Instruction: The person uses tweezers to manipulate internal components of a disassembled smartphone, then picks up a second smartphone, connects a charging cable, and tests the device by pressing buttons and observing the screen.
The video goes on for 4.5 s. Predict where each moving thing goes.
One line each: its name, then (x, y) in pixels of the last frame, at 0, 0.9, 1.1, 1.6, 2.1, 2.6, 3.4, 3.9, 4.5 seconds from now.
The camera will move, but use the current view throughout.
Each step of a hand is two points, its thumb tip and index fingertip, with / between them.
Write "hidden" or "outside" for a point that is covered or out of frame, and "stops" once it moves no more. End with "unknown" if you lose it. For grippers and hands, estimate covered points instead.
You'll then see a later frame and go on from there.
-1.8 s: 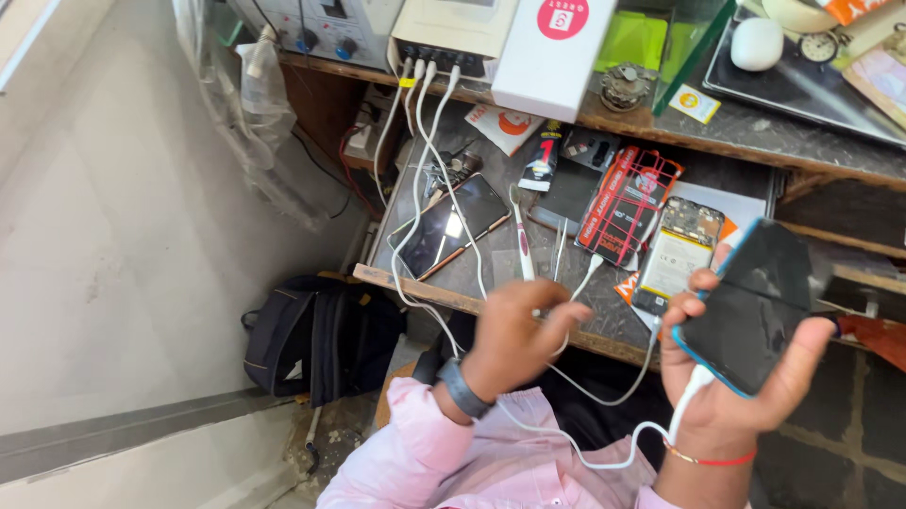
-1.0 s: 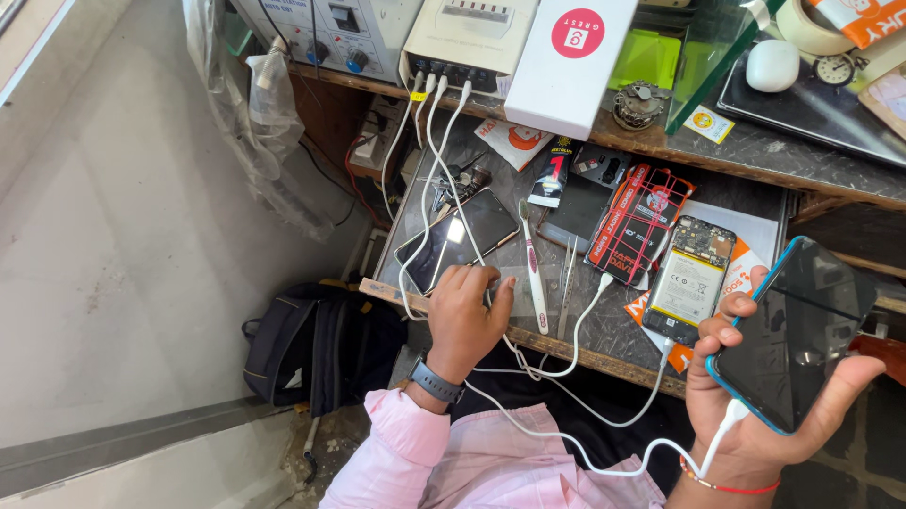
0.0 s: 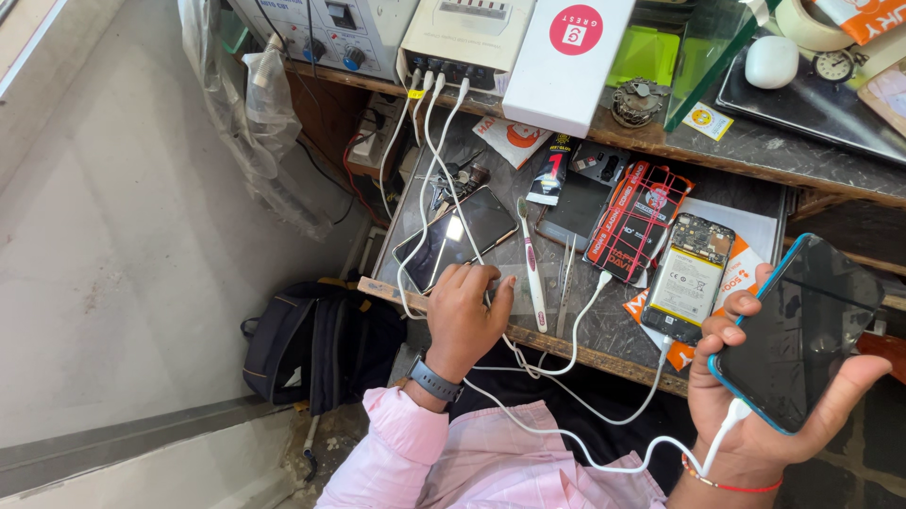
right hand: (884, 378)/(767, 296) (889, 381)/(789, 296) (886, 382)/(793, 297) (894, 381)/(790, 295) (885, 382)/(783, 299) (894, 375)/(797, 290) (890, 378)/(793, 295) (884, 382)/(778, 301) (887, 380)/(785, 304)

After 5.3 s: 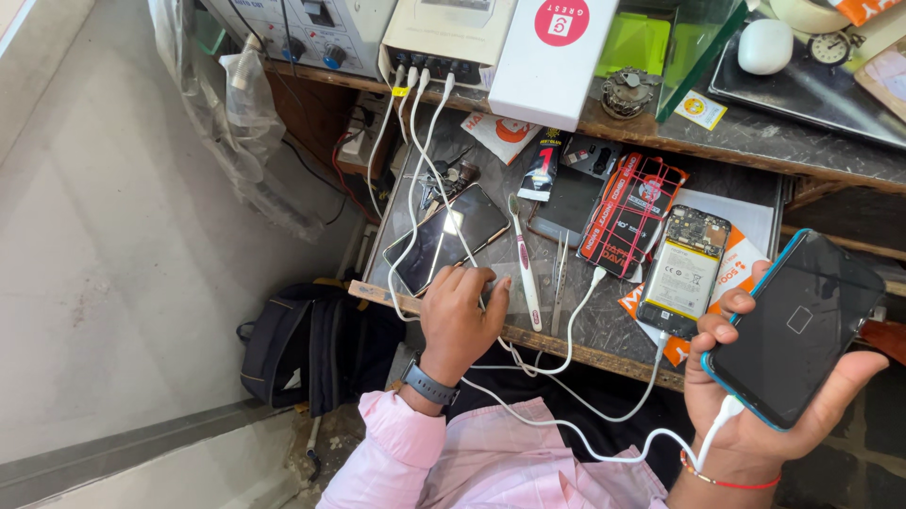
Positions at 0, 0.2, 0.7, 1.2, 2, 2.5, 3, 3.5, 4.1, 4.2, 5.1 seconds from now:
blue-edged smartphone: (793, 329) (793, 329) (795, 331) (807, 346) (798, 350) (783, 340) (792, 338) (852, 346) (838, 339) (818, 340) (776, 340)
right hand: (886, 370)/(774, 291) (887, 368)/(767, 294) (885, 370)/(774, 291) (905, 393)/(800, 300) outside/(791, 304) (877, 388)/(758, 307) (885, 393)/(763, 310) outside/(828, 314) (904, 395)/(811, 308) (891, 401)/(795, 315) (847, 374)/(767, 304)

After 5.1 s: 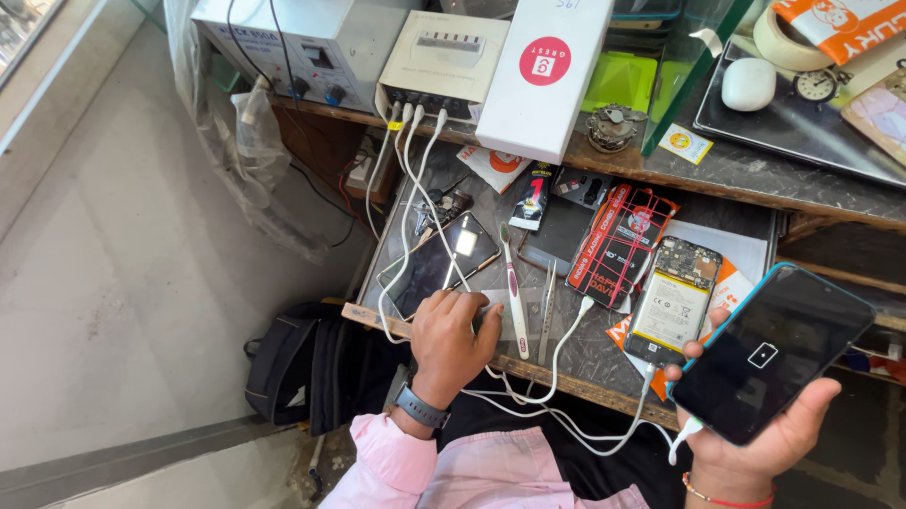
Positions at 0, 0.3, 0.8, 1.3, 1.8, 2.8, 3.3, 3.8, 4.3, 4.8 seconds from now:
blue-edged smartphone: (772, 353) (770, 357) (667, 382) (613, 424) (613, 429) (613, 423) (614, 432) (614, 430) stops
left hand: (498, 306)/(485, 307) (506, 305)/(492, 307) (522, 319)/(514, 301) (597, 407)/(605, 373) (599, 402)/(599, 387) (599, 414)/(608, 400) (598, 412)/(596, 403) (591, 403)/(598, 393) (588, 403)/(599, 394) (597, 400)/(600, 391)
right hand: (844, 389)/(762, 317) (853, 389)/(766, 316) (734, 396)/(636, 353) (650, 442)/(578, 407) (648, 446)/(584, 407) (628, 448)/(605, 398) (627, 468)/(609, 414) (628, 462)/(610, 413) (631, 457)/(607, 411) (633, 453)/(607, 413)

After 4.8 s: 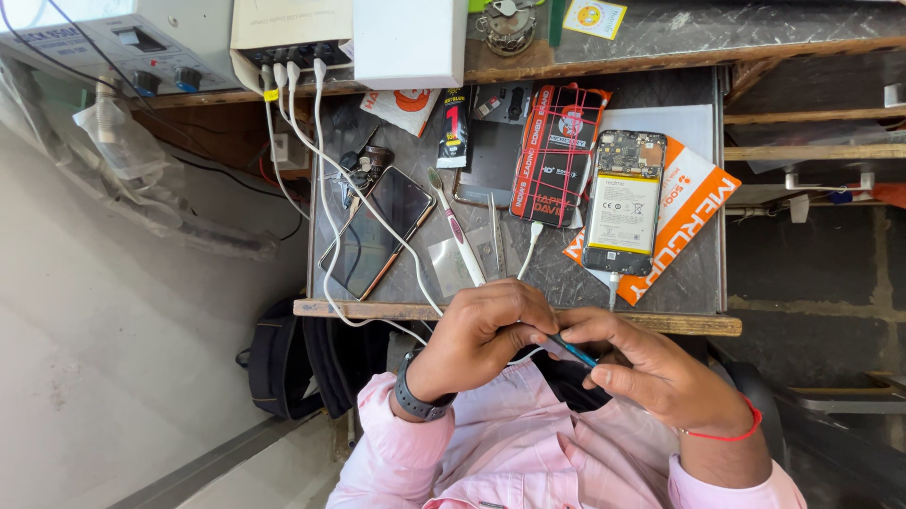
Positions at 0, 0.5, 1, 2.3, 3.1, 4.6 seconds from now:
blue-edged smartphone: (572, 353) (570, 348) (569, 348) (599, 330) (648, 316) (701, 316)
left hand: (547, 336)/(547, 327) (540, 335)/(546, 322) (545, 325)/(545, 313) (571, 344)/(595, 280) (602, 351)/(633, 305) (719, 333)/(754, 317)
right hand: (598, 374)/(566, 341) (600, 372)/(569, 335) (605, 369)/(569, 325) (649, 307)/(675, 255) (679, 323)/(720, 288) (727, 329)/(745, 320)

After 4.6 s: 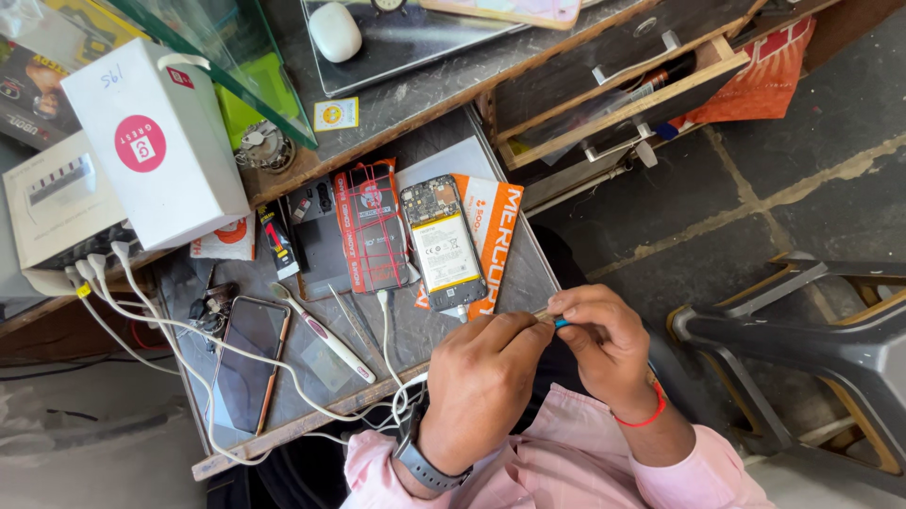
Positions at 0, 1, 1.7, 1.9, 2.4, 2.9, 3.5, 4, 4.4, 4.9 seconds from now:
blue-edged smartphone: (524, 334) (523, 338) (523, 336) (524, 340) (524, 338) (523, 345) (515, 339) (502, 341) (502, 334) (498, 330)
left hand: (532, 348)/(548, 324) (534, 349)/(553, 327) (538, 348)/(552, 327) (537, 351)/(554, 329) (548, 341)/(553, 323) (551, 343)/(553, 331) (554, 335)/(552, 321) (545, 340)/(542, 331) (543, 338)/(535, 332) (525, 331)/(514, 323)
right hand: (559, 330)/(567, 316) (569, 337)/(582, 321) (565, 332)/(569, 316) (568, 335)/(570, 317) (567, 331)/(568, 317) (572, 334)/(555, 327) (566, 327)/(558, 313) (563, 321)/(563, 312) (549, 311)/(537, 292) (544, 304)/(536, 294)

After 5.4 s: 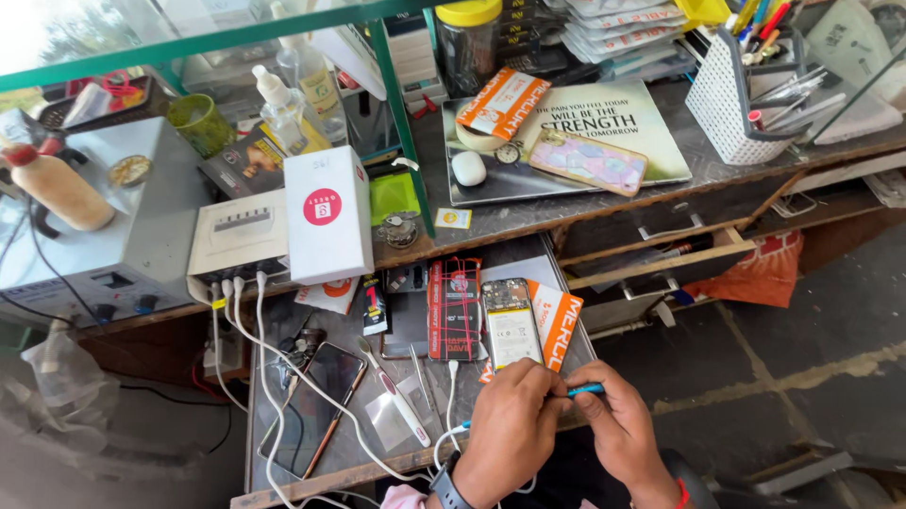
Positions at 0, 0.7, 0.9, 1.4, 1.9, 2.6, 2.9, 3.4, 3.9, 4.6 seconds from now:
blue-edged smartphone: (541, 404) (557, 409) (567, 407) (558, 410) (541, 411) (542, 415) (542, 415) (538, 423) stops
left hand: (562, 401)/(554, 396) (555, 419)/(547, 394) (548, 420)/(547, 394) (572, 420)/(566, 393) (564, 411)/(561, 398) (568, 417)/(561, 413) (570, 417)/(563, 409) (566, 419)/(558, 409) (568, 421)/(561, 413) (571, 426)/(564, 418)
right hand: (578, 392)/(570, 386) (597, 404)/(584, 390) (611, 404)/(597, 390) (596, 410)/(585, 394) (576, 411)/(579, 391) (580, 416)/(588, 403) (582, 415)/(589, 404) (579, 424)/(588, 411) (580, 428)/(595, 418) (587, 426)/(602, 415)

